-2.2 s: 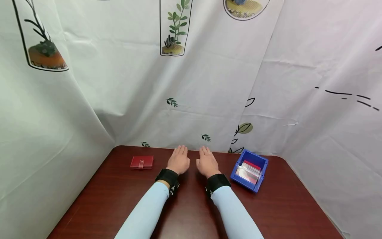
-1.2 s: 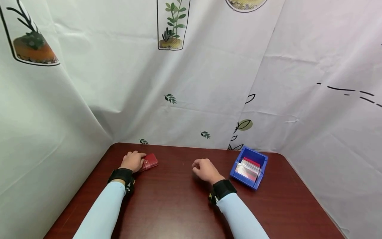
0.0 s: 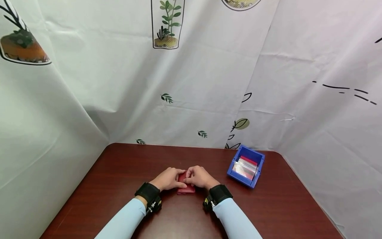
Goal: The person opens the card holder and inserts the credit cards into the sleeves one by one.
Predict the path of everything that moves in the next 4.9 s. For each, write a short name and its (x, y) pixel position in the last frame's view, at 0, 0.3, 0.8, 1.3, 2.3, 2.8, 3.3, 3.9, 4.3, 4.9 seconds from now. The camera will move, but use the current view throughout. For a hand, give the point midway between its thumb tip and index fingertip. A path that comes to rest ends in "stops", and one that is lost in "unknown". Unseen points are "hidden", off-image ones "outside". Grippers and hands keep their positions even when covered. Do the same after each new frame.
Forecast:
left hand: (187, 181) (187, 180) (187, 180) (197, 186) (183, 182) (171, 189) (193, 183) (184, 181) (170, 184) (170, 187)
right hand: (186, 183) (188, 182) (194, 178) (204, 186) (204, 185) (205, 186) (205, 186) (205, 185) (205, 186) (206, 182)

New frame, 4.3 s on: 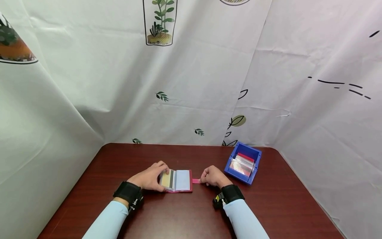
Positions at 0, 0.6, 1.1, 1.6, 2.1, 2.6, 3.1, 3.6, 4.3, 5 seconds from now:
red credit card: (240, 168) (240, 168) (235, 166) (235, 167) (230, 149) (212, 151) (194, 156) (182, 161) (171, 174) (172, 180)
right hand: (202, 184) (203, 180) (240, 166) (241, 168) (233, 152) (214, 155) (197, 158) (184, 163) (169, 173) (168, 177)

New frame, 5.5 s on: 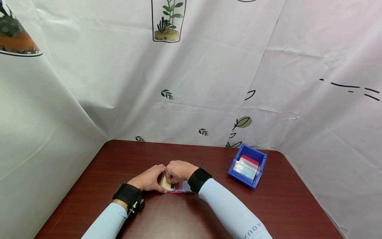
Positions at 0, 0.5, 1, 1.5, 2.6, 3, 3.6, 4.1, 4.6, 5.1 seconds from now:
red card holder: (177, 187) (176, 186) (175, 185) (178, 181) (184, 182) stops
red credit card: (177, 185) (182, 185) (183, 186) (184, 182) (185, 180) (186, 181) (186, 181) (185, 181) (184, 180) (183, 178)
teal credit card: (245, 171) (245, 171) (245, 171) (245, 171) (245, 171) (248, 173) (245, 168) (249, 160) (245, 152) (242, 152)
left hand: (169, 185) (167, 186) (166, 187) (167, 187) (185, 184) (188, 187) (187, 187) (187, 185) (187, 183) (186, 180)
right hand: (172, 181) (176, 184) (178, 185) (184, 181) (241, 155) (244, 170) (245, 168) (251, 158) (246, 150) (243, 151)

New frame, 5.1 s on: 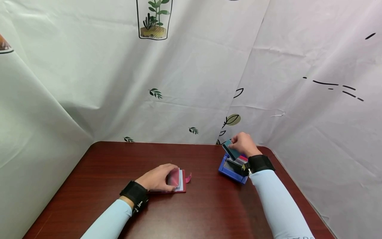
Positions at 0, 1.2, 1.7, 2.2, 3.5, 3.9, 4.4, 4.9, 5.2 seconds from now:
red card holder: (175, 182) (171, 181) (169, 181) (169, 182) (168, 183) stops
red credit card: (174, 178) (168, 177) (167, 177) (165, 179) (159, 180) (159, 180) (159, 180) hidden hidden
teal credit card: (232, 150) (219, 153) (207, 157) (193, 163) (173, 177) (172, 177) (167, 179) (163, 179) (161, 179)
left hand: (177, 179) (173, 180) (170, 180) (167, 182) (159, 187) (160, 186) (160, 186) (161, 184) (163, 183)
right hand: (233, 148) (220, 151) (208, 154) (195, 159) (175, 175) (175, 175) (171, 179) (167, 180) (167, 181)

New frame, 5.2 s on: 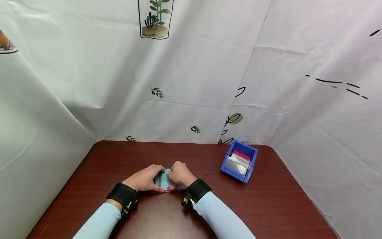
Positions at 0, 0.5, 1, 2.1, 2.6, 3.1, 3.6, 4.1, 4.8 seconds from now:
black credit card: (236, 167) (236, 167) (236, 167) (231, 164) (230, 165) (239, 158) (221, 149) (193, 154) (171, 169)
right hand: (169, 180) (171, 180) (194, 160) (236, 166) (233, 166) (238, 154) (222, 146) (197, 154) (171, 170)

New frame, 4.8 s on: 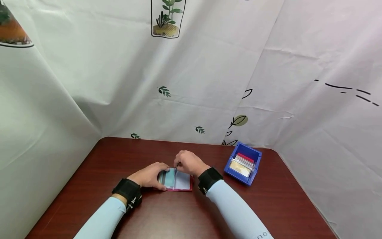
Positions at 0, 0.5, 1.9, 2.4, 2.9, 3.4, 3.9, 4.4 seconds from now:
black credit card: (177, 169) (173, 176) (178, 184) (179, 183) (182, 184) (182, 184) (183, 178) (183, 179)
left hand: (168, 181) (168, 182) (168, 182) (168, 183) (169, 182) (169, 181) (171, 182) (184, 181)
right hand: (176, 169) (171, 174) (173, 181) (173, 180) (176, 182) (175, 182) (188, 171) (206, 161)

